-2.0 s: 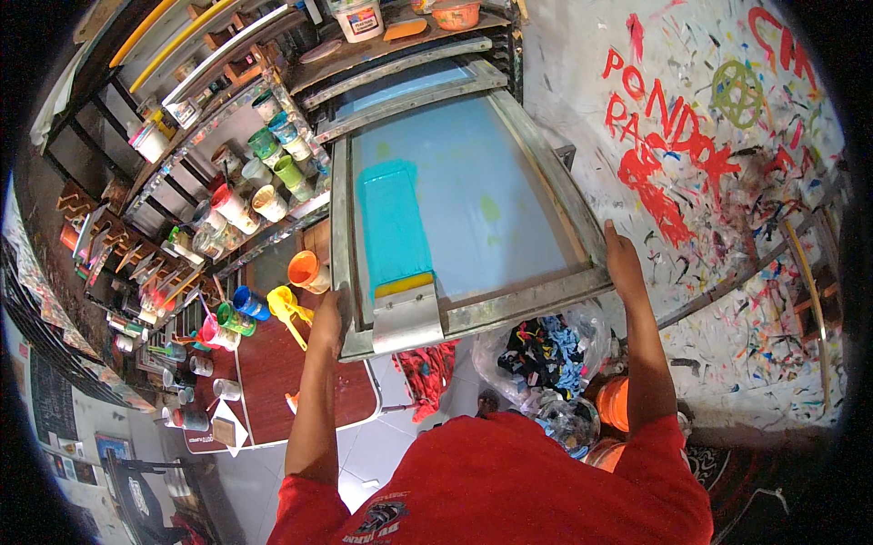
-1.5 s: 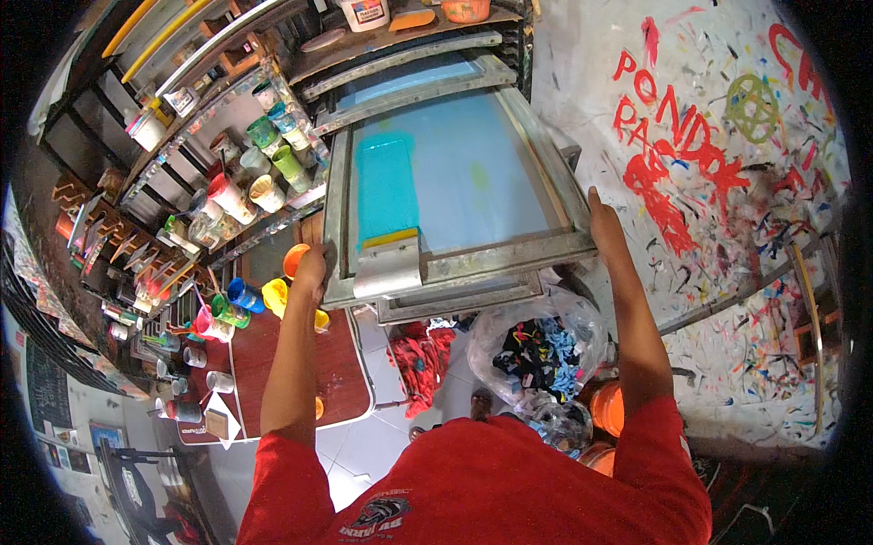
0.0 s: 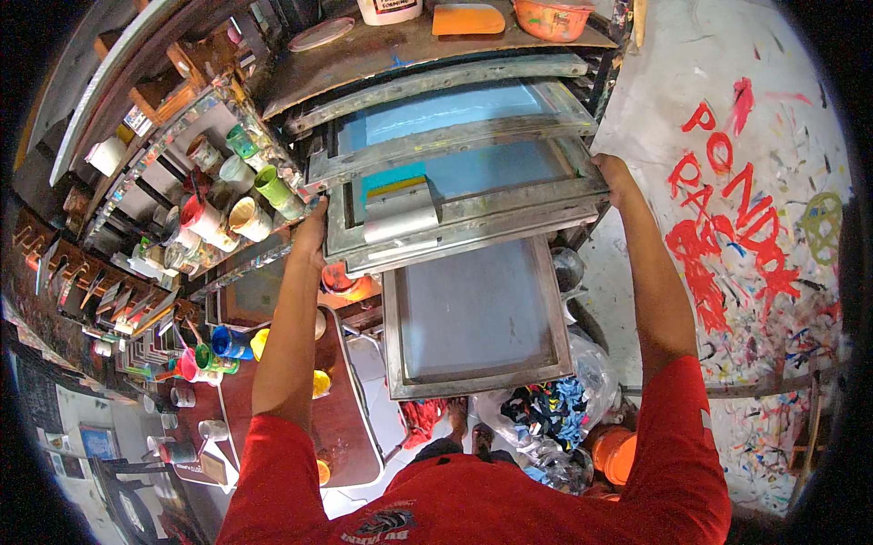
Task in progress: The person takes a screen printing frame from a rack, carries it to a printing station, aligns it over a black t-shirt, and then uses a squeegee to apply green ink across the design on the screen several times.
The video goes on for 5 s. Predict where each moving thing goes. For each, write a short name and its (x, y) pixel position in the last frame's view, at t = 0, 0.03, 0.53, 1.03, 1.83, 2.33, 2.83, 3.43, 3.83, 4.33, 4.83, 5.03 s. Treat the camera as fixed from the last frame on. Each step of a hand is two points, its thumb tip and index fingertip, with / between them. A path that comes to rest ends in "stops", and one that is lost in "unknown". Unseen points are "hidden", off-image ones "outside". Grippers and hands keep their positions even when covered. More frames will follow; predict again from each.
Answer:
screen printing frame with turquoise ink: (453, 163) (453, 161) (457, 163) (457, 160) (440, 190) stops
metal squeegee with yellow blade and turquoise ink: (398, 210) (400, 207) (395, 192) stops
left hand: (325, 198)/(341, 199) (324, 198)/(340, 198) (321, 217)/(333, 217) (318, 204)/(332, 205) (304, 304)/(312, 292) (450, 482)/(432, 473) (459, 501)/(436, 481) (450, 501)/(427, 480) (453, 500)/(428, 478) (454, 499)/(429, 477) (420, 463)/(421, 461) (354, 321)/(362, 319)
right hand: (592, 155)/(586, 162) (591, 153)/(584, 160) (577, 137)/(570, 137) (578, 135)/(570, 138) (644, 338)/(645, 327) (510, 470)/(511, 470) (480, 511)/(493, 511) (467, 514)/(491, 507) (467, 516)/(491, 508) (468, 515)/(491, 508) (582, 434)/(589, 427) (590, 300)/(586, 291)

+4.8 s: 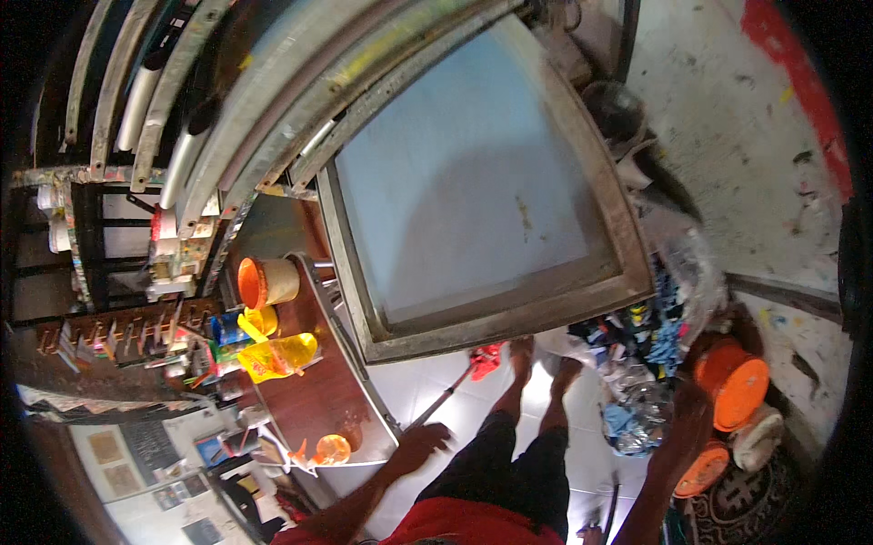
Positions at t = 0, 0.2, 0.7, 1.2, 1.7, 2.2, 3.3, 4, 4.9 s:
screen printing frame with green ink: (382, 95) (382, 95) (401, 93) (401, 111) (400, 107) (418, 128) (446, 421) outside outside
metal squeegee with orange blade and green ink: (316, 139) (316, 139) (332, 145) (345, 150) (346, 166) (380, 217) (429, 510) outside outside
left hand: (440, 437)/(445, 431) (293, 272)/(309, 263) (303, 180)/(315, 180) (307, 192)/(319, 191) (304, 199)/(320, 197) (322, 225)/(350, 241) (379, 455)/(398, 447) outside outside
right hand: (674, 395)/(685, 377) (656, 129)/(643, 117) outside outside/(545, 1) (552, 6)/(543, 15) (595, 44)/(599, 62) (701, 479)/(688, 479) outside outside

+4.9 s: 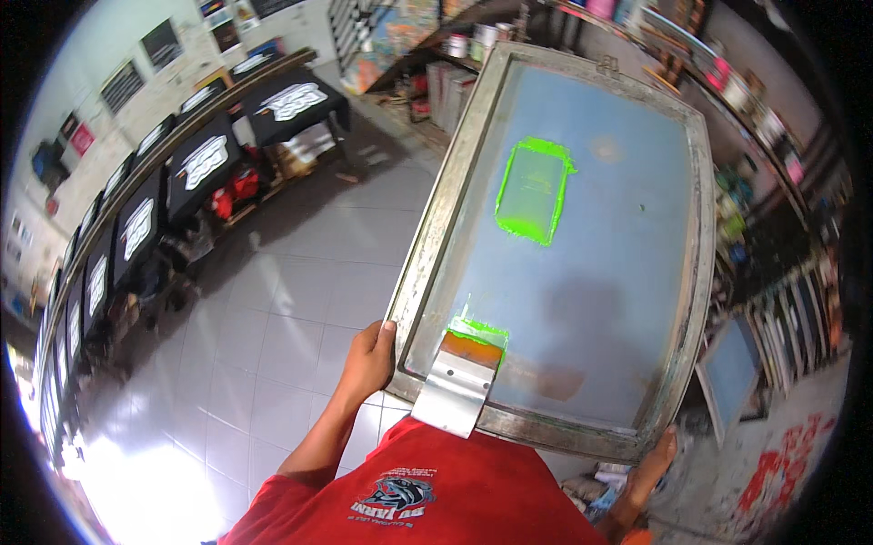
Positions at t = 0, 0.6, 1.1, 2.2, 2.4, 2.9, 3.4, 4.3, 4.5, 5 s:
screen printing frame with green ink: (573, 238) (396, 143) (304, 111) (292, 92) (292, 93) (294, 94) (297, 99) stops
metal squeegee with orange blade and green ink: (458, 384) (385, 292) (301, 196) (282, 143) (286, 143) (287, 146) (290, 154) (294, 153) stops
left hand: (387, 321)/(395, 334) (303, 296)/(321, 315) (250, 210)/(263, 226) (245, 148)/(252, 160) (247, 150)/(255, 162) (251, 152)/(258, 165) (254, 159)/(260, 171) stops
right hand: (672, 427)/(660, 418) (581, 188)/(575, 199) (435, 104)/(436, 119) (383, 83)/(389, 95) (386, 80)/(391, 92) (383, 80)/(389, 91) (386, 89)/(392, 100) (387, 87)/(396, 98) (389, 89)/(397, 99) (395, 91)/(403, 100)

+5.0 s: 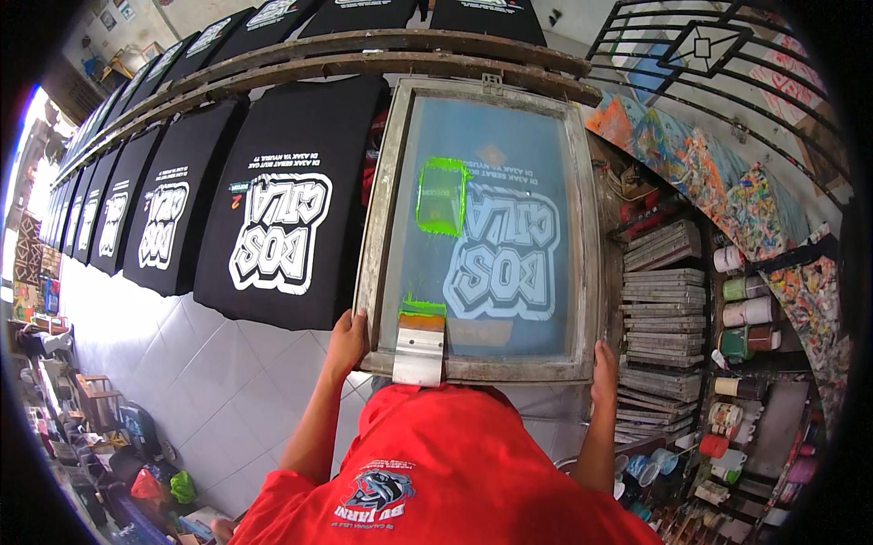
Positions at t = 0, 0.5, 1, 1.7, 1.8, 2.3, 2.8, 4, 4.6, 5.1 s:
left hand: (360, 310)/(363, 324) (360, 311)/(365, 321) (361, 314)/(361, 326) (404, 72)/(406, 85) (411, 74)/(415, 85) (414, 73)/(425, 76) (403, 83)/(410, 95) (357, 318)/(358, 330) (358, 315)/(365, 315) (363, 317)/(367, 314)
right hand: (599, 343)/(595, 341) (596, 343)/(594, 342) (596, 339)/(591, 339) (584, 403)/(582, 400) (564, 412)/(559, 406) (541, 409)/(538, 396) (544, 384)/(537, 360) (595, 363)/(583, 358) (594, 362)/(581, 352) (450, 412)/(461, 380)

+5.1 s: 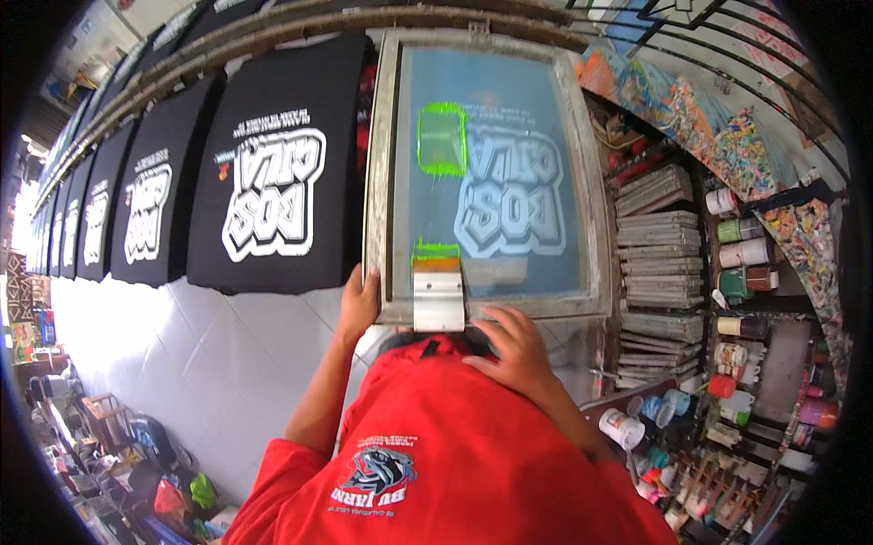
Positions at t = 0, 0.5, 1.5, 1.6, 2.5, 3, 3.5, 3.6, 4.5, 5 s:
screen printing frame with green ink: (488, 174) (475, 175) (475, 168) stops
metal squeegee with orange blade and green ink: (438, 293) (437, 251) (436, 96) (437, 102) (444, 102) (460, 109) (443, 102) (441, 115) (444, 159) (444, 134)
right hand: (476, 356)/(486, 321) (454, 264)/(450, 241) (450, 100)/(442, 85) (451, 101)/(441, 90) (458, 110)/(453, 98) (464, 118)/(476, 111) (452, 109)/(450, 97) (455, 123)/(449, 111) (459, 165)/(453, 153) (456, 146)/(452, 131)

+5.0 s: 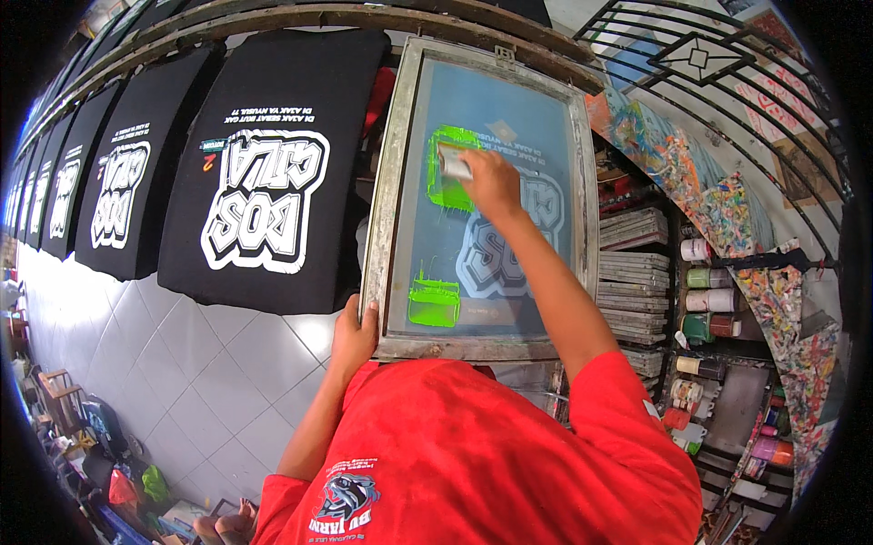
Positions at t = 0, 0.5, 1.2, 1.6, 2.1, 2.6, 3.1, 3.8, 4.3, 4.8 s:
screen printing frame with green ink: (486, 199) (489, 199) (488, 203) (492, 208) (485, 210) (492, 205) (485, 199) (217, 180) (227, 176) (229, 173)
metal squeegee with orange blade and green ink: (456, 162) (462, 137) (513, 182) (522, 206) (606, 231) (615, 279) (615, 285) (342, 239) (369, 234) (384, 246)
left hand: (371, 303)/(370, 304) (373, 302)/(371, 306) (371, 301)/(371, 301) (371, 296)/(369, 303) (362, 299)/(363, 299) (361, 297)/(365, 303) (336, 313)/(336, 319) (119, 291)/(129, 288) (135, 269)/(145, 270) (143, 270)/(152, 271)
right hand: (465, 177)/(465, 161) (472, 147)/(470, 132) (525, 187)/(524, 182) (538, 219)/(523, 216) (615, 247)/(595, 235) (627, 288)/(614, 270) (628, 290)/(614, 272) (364, 247)/(354, 229) (384, 249)/(378, 233) (397, 257)/(396, 239)

